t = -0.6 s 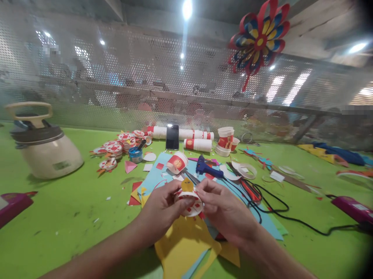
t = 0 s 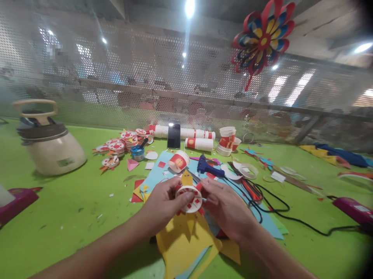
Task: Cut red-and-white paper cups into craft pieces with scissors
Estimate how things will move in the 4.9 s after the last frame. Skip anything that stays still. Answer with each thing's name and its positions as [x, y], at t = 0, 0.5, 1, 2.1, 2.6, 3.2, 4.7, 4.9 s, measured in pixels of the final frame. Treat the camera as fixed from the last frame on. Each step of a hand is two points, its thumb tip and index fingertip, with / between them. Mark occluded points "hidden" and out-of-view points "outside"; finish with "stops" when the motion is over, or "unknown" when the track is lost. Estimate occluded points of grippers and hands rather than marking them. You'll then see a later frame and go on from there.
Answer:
red-and-white paper cup turtle with yellow head and tail: [189, 198] [186, 194] [186, 194] [185, 195] [185, 192] [185, 195] [184, 182] [184, 183]
left hand: [197, 193]/[189, 198] [189, 183]/[187, 193] [182, 176]/[181, 191] [180, 175]/[180, 187] [176, 174]/[182, 190] [180, 179]/[178, 189] [191, 184]/[189, 182] [191, 184]/[189, 182]
right hand: [202, 181]/[200, 194] [193, 193]/[193, 194] [193, 194]/[193, 195] [193, 193]/[190, 194] [193, 192]/[194, 193] [192, 198]/[193, 193] [198, 184]/[194, 192] [198, 183]/[193, 192]

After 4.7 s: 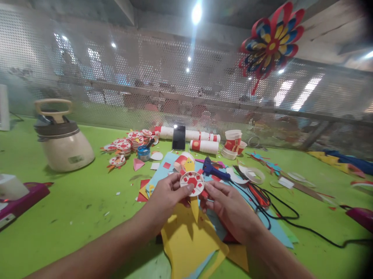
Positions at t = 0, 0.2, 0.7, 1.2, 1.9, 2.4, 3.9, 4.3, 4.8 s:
red-and-white paper cup turtle with yellow head and tail: [192, 184] [192, 184] [193, 185] [193, 184] [194, 184] [197, 185] [202, 182] stops
left hand: [200, 185]/[197, 183] [199, 185]/[196, 183] [199, 186]/[200, 180] [197, 186]/[198, 182] [197, 184]/[204, 183] [199, 188]/[209, 190] [192, 178]/[205, 193] [199, 184]/[203, 197] [203, 194]/[203, 187]
right hand: [206, 186]/[202, 194] [206, 185]/[201, 194] [205, 189]/[201, 193] [202, 196]/[201, 193] [202, 191]/[200, 194] [206, 192]/[207, 198] [210, 179]/[201, 190] stops

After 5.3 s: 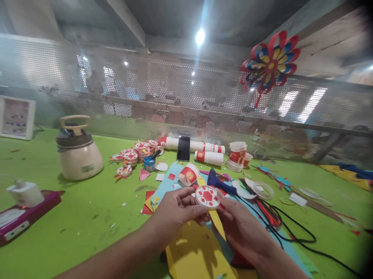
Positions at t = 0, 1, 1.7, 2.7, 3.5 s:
red-and-white paper cup turtle with yellow head and tail: [207, 197] [210, 196] [203, 199] [204, 194] [173, 164]
left hand: [212, 207]/[207, 197] [202, 212]/[208, 188] [203, 197]/[203, 205] [203, 196]/[199, 203] [175, 167]/[176, 170]
right hand: [215, 196]/[207, 199] [219, 194]/[211, 200] [212, 196]/[210, 211] [265, 231]/[254, 215] [353, 198]/[353, 209]

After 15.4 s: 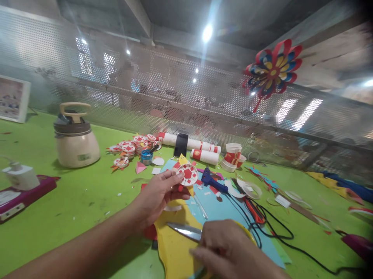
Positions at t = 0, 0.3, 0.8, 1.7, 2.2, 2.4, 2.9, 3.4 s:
red-and-white paper cup turtle with yellow head and tail: [188, 175] [193, 185] [196, 190] [206, 205] [208, 209] [202, 191] [198, 186] [198, 186]
left hand: [185, 175]/[185, 180] [191, 182]/[191, 191] [195, 189]/[197, 193] [204, 209]/[207, 201] [206, 214]/[206, 209] [201, 197]/[200, 193] [197, 191]/[195, 188] [199, 192]/[196, 189]
right hand: [198, 244]/[207, 253] [211, 192]/[210, 204] [205, 189]/[200, 199] [211, 185]/[210, 194] [211, 185]/[211, 194] [220, 181]/[211, 195] [197, 202]/[197, 214] [197, 202]/[197, 216]

